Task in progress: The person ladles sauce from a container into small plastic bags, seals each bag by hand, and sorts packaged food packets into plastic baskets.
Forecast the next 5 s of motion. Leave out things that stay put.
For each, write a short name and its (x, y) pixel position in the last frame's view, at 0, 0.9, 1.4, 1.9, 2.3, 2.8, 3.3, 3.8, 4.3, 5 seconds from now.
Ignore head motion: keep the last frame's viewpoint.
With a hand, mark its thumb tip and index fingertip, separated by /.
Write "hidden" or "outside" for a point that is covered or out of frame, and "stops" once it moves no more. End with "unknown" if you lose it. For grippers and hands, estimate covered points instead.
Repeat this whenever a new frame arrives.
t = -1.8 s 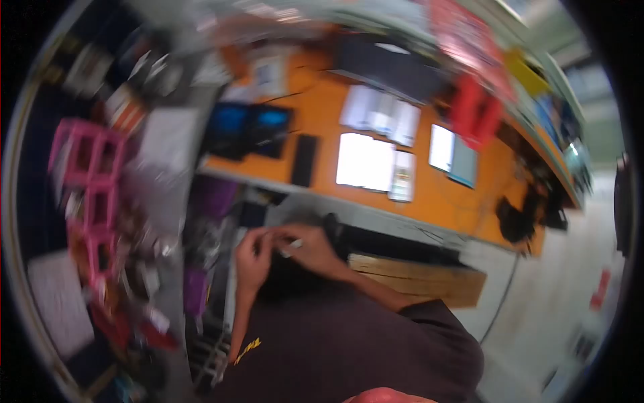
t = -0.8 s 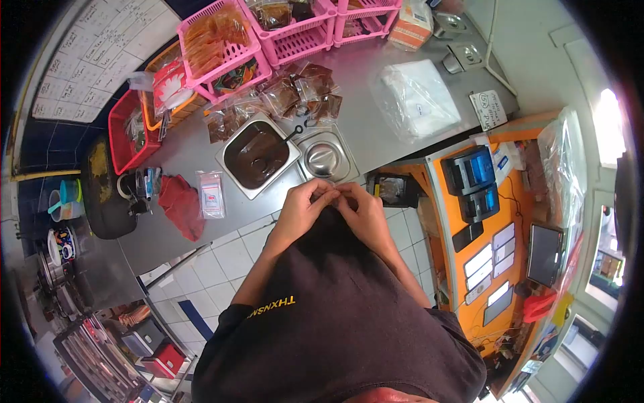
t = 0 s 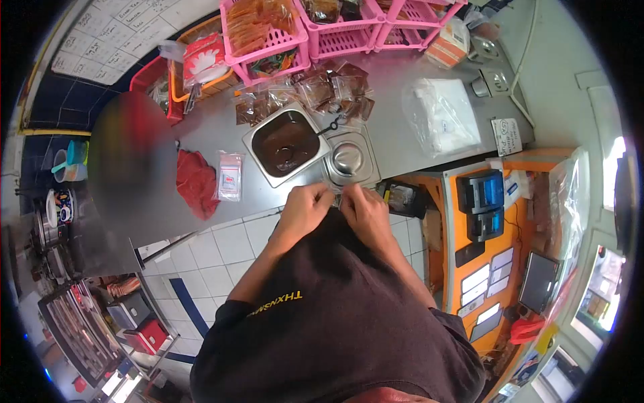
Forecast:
small clear zip bag: (337, 200) (269, 200) (276, 181) (257, 180) (245, 179) (236, 180) (236, 182) (233, 179) (237, 168) (251, 155)
black long-handled ladle: (312, 138) (312, 138) (312, 138) (312, 138) (306, 136) (305, 130) (302, 145) (307, 145) (315, 131) (296, 115)
left hand: (328, 194)/(322, 201) (269, 176)/(266, 178) (282, 177)/(291, 162) (285, 196)/(279, 182) (258, 184)/(251, 174) (248, 180)/(241, 171) (247, 182)/(239, 173) (246, 179)/(237, 169) (250, 168)/(240, 157) (266, 155)/(254, 143)
right hand: (345, 202)/(350, 196) (296, 183)/(297, 187) (279, 206)/(277, 195) (265, 187)/(285, 204) (326, 123)/(326, 128) (324, 125)/(320, 125) (317, 137)/(314, 144) (335, 128)/(329, 135) (356, 111)/(345, 117) (351, 76)/(339, 86)

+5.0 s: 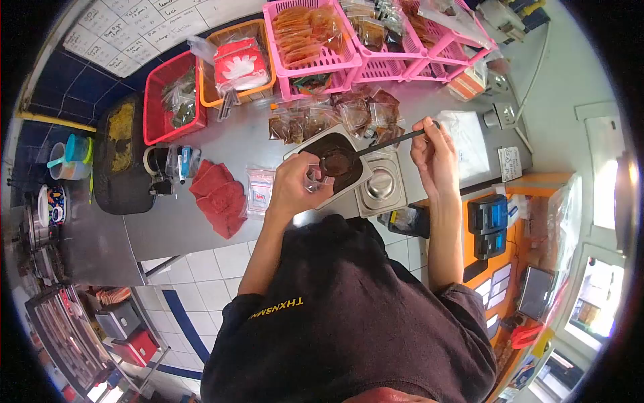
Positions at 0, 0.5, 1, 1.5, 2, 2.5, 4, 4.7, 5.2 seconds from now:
small clear zip bag: (314, 178) (313, 182) (311, 180) (312, 177) (313, 172) (314, 173) (341, 178) (341, 185) (336, 184)
black long-handled ladle: (378, 147) (378, 149) (378, 164) (373, 176) (366, 175) (366, 157) (364, 164) stops
left hand: (329, 180)/(320, 166) (329, 182)/(320, 164) (328, 177)/(316, 166) (326, 174)/(312, 165) (323, 175)/(310, 166) (325, 177)/(311, 167) (333, 182)/(321, 158) (341, 184)/(319, 173) (331, 177)/(307, 174)
right hand: (430, 120)/(417, 126) (433, 124)/(416, 134) (442, 154)/(425, 156) (428, 189)/(414, 178) (416, 192)/(405, 181) (427, 151)/(412, 153) (358, 187)/(359, 178) (358, 188)/(360, 179) (347, 185)/(350, 177)

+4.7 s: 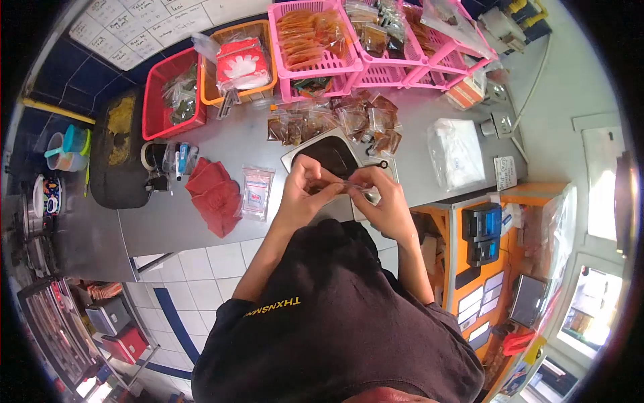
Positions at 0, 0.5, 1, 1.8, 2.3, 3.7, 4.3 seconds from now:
small clear zip bag: (337, 187) (332, 187) (286, 123) (288, 122) (288, 122) hidden hidden
pack of small zip bags: (257, 193) (257, 193) (257, 188) (258, 180) (259, 197) (278, 210) hidden
left hand: (338, 186)/(316, 174) (328, 179)/(305, 175) (261, 133)/(247, 134) (253, 188)/(243, 178) (251, 195)/(229, 179) (281, 204)/(265, 174) (369, 204)/(363, 200)
right hand: (355, 191)/(357, 182) (344, 187)/(347, 179) (384, 179)/(384, 182) (336, 185)/(339, 183) (301, 196)/(299, 188) (312, 197)/(314, 182) (381, 212)/(381, 204)

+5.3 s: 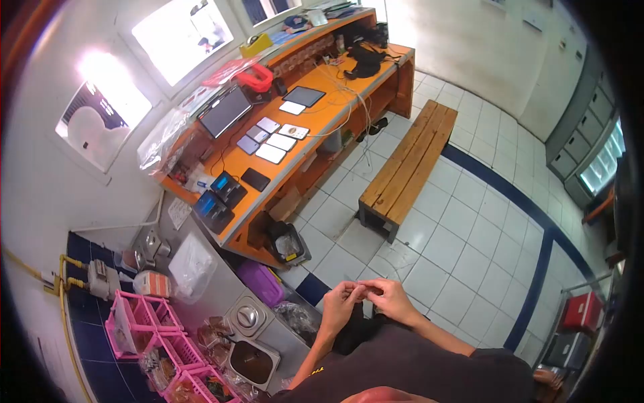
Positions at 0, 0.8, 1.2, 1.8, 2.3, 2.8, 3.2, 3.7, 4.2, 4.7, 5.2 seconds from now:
small clear zip bag: (367, 306) (355, 305) (327, 308) (240, 340) (256, 372) (243, 355) (257, 357) (273, 358) (273, 357) (277, 350) (277, 349)
black long-handled ladle: (231, 343) (231, 343) (231, 343) (231, 343) (231, 343) (231, 343) (231, 343) (231, 343) (241, 366) (237, 365) (246, 358)
left hand: (359, 286)/(359, 286) (355, 306)/(352, 310) (319, 304)/(320, 308) (242, 343)/(239, 346) (240, 373)/(251, 372) (241, 346)/(235, 361) (247, 343)/(251, 350) (261, 355)/(271, 358) (261, 355)/(270, 358) (268, 347)/(273, 352) (265, 345)/(275, 349)
right hand: (366, 293)/(362, 282) (356, 311)/(362, 308) (331, 306)/(330, 301) (249, 335)/(248, 336) (240, 363)/(248, 363) (237, 350)/(254, 353) (242, 351)/(248, 348) (224, 341)/(224, 335) (225, 374)/(227, 375) (219, 365)/(222, 366) (227, 364)/(231, 362)

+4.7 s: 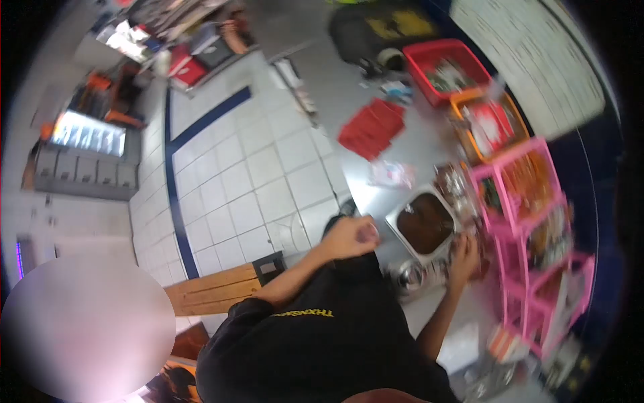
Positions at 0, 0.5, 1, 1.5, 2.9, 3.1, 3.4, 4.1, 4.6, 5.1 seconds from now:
small clear zip bag: (366, 235) (362, 238) (362, 235) (375, 226) (419, 222) (420, 222) (423, 222) (440, 215) (453, 201) (458, 202)
black long-handled ladle: (445, 228) (437, 230) (440, 229) (449, 228) (476, 231) (479, 235) (483, 239) (496, 252) (490, 253) (486, 259)
left hand: (374, 243)/(373, 234) (371, 249)/(366, 238) (371, 246)/(365, 236) (389, 235)/(383, 224) (430, 234)/(427, 217) (433, 234)/(431, 217) (434, 233)/(432, 217) (452, 230)/(451, 213) (464, 221)/(465, 207) (464, 222)/(466, 209)
right hand: (463, 235)/(462, 232) (459, 232)/(454, 232) (464, 234)/(457, 237) (476, 239)/(475, 236) (523, 246)/(517, 242) (527, 251)/(520, 247) (530, 261)/(524, 256) (536, 289)/(535, 280) (512, 307)/(518, 302) (495, 312)/(497, 310)

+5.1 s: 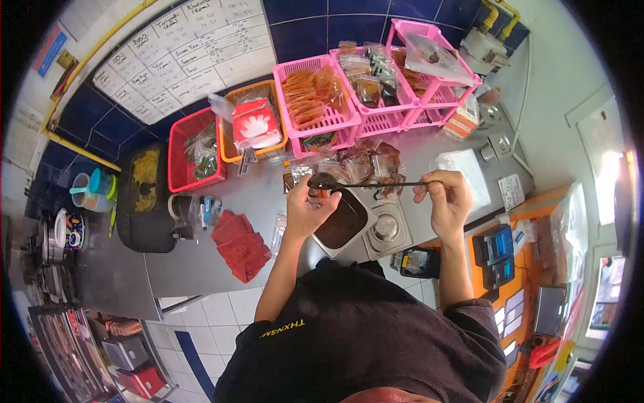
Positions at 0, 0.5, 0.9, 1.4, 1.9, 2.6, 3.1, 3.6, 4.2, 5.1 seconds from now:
small clear zip bag: (318, 197) (324, 200) (315, 208) (329, 219) (350, 220) (358, 222) (367, 219) (358, 222) (407, 182) (395, 174)
black long-handled ladle: (376, 185) (378, 184) (381, 197) (370, 205) stops
pack of small zip bags: (280, 233) (280, 233) (280, 233) (280, 233) (280, 233) (280, 233) (280, 233) (280, 233) (283, 240) (283, 247)
left hand: (338, 194)/(326, 189) (343, 197)/(333, 188) (333, 208)/(321, 202) (346, 221)/(334, 212) (346, 221)/(337, 193) (360, 220)/(340, 214) (371, 220)/(350, 216) (351, 210)/(333, 213) (289, 233)/(271, 222) (277, 250)/(259, 223)
right hand: (429, 187)/(427, 179) (430, 176)/(422, 177) (429, 199)/(422, 200) (374, 218)/(386, 196) (368, 227)/(368, 221) (373, 232)/(379, 222) (376, 230)/(381, 226) (375, 232)/(377, 231) (397, 189)/(404, 177) (300, 223)/(293, 218)

